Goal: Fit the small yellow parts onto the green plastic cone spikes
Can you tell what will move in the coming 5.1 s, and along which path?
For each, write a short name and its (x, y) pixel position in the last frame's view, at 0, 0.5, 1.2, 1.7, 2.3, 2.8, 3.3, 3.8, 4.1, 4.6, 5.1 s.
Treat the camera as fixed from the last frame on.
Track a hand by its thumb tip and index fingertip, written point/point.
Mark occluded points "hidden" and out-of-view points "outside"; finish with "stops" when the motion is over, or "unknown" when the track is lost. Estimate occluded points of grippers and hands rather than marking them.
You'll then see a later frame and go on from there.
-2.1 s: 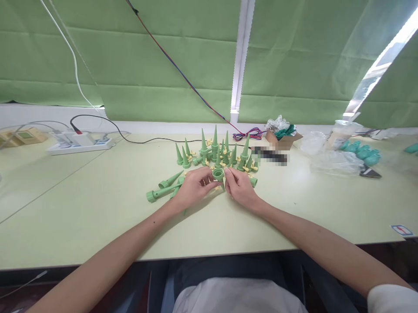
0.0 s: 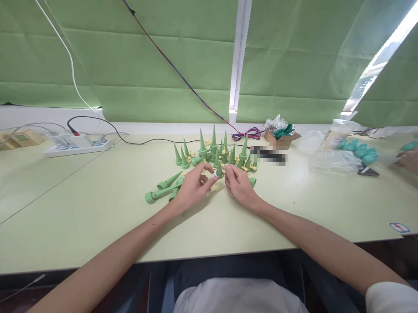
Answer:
green plastic cone spike: (219, 170) (215, 178) (219, 184) (218, 175) (219, 176) (220, 178) (218, 177) (222, 170) (220, 174) (221, 183) (220, 178)
left hand: (218, 176)/(214, 175) (218, 171)/(217, 188) (222, 186)/(212, 185) (222, 181)/(211, 186) (216, 168)/(220, 189) (222, 183)/(216, 187) (221, 186)/(216, 182) (219, 172)/(214, 184) (219, 173)/(219, 190) (223, 184)/(216, 193) (225, 189)/(209, 189)
right hand: (227, 166)/(228, 179) (221, 172)/(226, 182) (223, 170)/(230, 187) (226, 168)/(229, 184) (226, 168)/(229, 181) (224, 170)/(229, 182) (224, 170)/(233, 183) (228, 164)/(232, 178) (224, 170)/(228, 183) (224, 170)/(229, 188) (225, 169)/(232, 194)

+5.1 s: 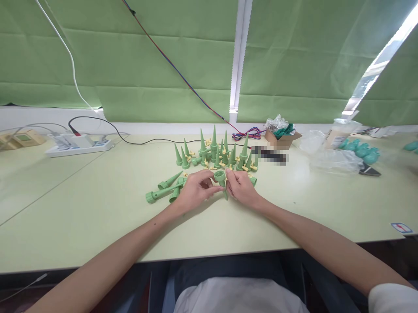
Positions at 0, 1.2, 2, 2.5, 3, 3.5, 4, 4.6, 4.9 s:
small yellow valve body: hidden hidden hidden hidden (223, 178) (221, 178) (218, 176) (220, 187) (219, 187)
left hand: (225, 189)/(210, 189) (220, 177)/(217, 187) (218, 182)/(220, 182) (220, 180)/(212, 190) (224, 180)/(214, 189) (222, 178)/(218, 186) (218, 171)/(215, 181) (221, 179)/(217, 189) (221, 180)/(217, 190)
right hand: (225, 169)/(233, 194) (223, 170)/(229, 184) (224, 168)/(234, 192) (223, 169)/(232, 188) (223, 171)/(232, 189) (222, 174)/(230, 185) (218, 178)/(226, 186) (215, 187)/(222, 192) (216, 188)/(220, 191)

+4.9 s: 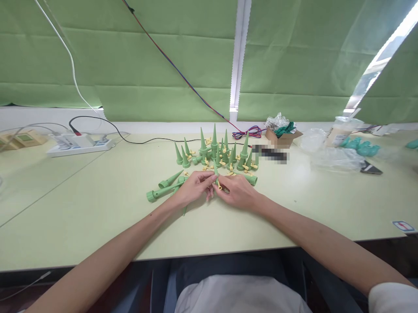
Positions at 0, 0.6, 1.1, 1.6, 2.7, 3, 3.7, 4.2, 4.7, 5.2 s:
green plastic cone spike: (216, 178) (214, 177) (209, 172) stops
small yellow valve body: (219, 185) (218, 180) (213, 179) (215, 178) (215, 176) (216, 174) (217, 175) (217, 175) (218, 178) (216, 174)
small yellow valve plug: hidden hidden (218, 185) (222, 179) (224, 171) (227, 173) (225, 172) (225, 168) stops
left hand: (221, 178)/(218, 188) (217, 170)/(214, 177) (213, 170)/(210, 172) (217, 173)/(212, 175) (214, 173)/(212, 169) (210, 166)/(208, 172) (216, 172)/(217, 178) (212, 170)/(208, 164) (215, 177)/(216, 177) (214, 171)/(215, 170)
right hand: (216, 187)/(220, 189) (213, 188)/(223, 187) (218, 187)/(220, 187) (224, 179)/(224, 180) (224, 171)/(222, 172) (221, 172)/(219, 174) (220, 172)/(218, 173) (224, 167)/(225, 171) stops

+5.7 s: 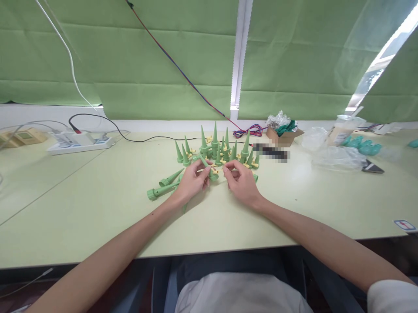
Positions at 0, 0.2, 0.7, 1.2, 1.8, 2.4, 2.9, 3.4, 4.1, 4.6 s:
small yellow valve body: (215, 171) (215, 170) (218, 174) (219, 175) (219, 175) (220, 178) stops
small yellow valve plug: (224, 168) (223, 169) (221, 170) (221, 172) (220, 172) (222, 175) (221, 175) (219, 175) (220, 175) hidden
left hand: (214, 165)/(214, 165) (214, 166)/(213, 166) (218, 170)/(216, 170) (221, 175)/(217, 175) (220, 173)/(217, 175) (220, 176)/(217, 179) (218, 173)/(215, 176) stops
right hand: (224, 169)/(224, 172) (223, 170)/(224, 173) (221, 172)/(221, 175) (222, 169)/(222, 175) (221, 170)/(221, 174) (221, 169)/(229, 181) (221, 169)/(224, 177) (219, 173)/(220, 176) (221, 170)/(223, 180) (220, 172)/(225, 182)

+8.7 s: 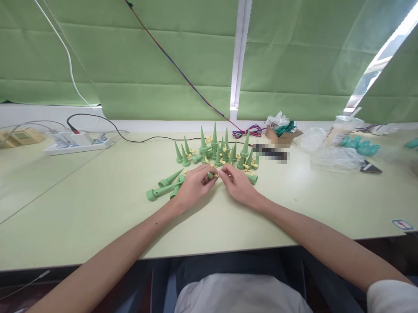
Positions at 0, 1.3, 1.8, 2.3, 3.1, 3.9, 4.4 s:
green plastic cone spike: (210, 176) (213, 179) (213, 180) (213, 179) (214, 183) (217, 182) (219, 179)
left hand: (216, 177)/(219, 177) (218, 181)/(221, 183) (219, 182)/(220, 184) (221, 180)/(219, 183) (218, 172)/(212, 190) (217, 173)/(215, 192) (214, 169)/(213, 179)
right hand: (220, 172)/(222, 178) (221, 171)/(233, 182) (221, 171)/(232, 183) (221, 172)/(232, 183) (217, 177)/(224, 181) (218, 182)/(223, 184) (220, 177)/(222, 178)

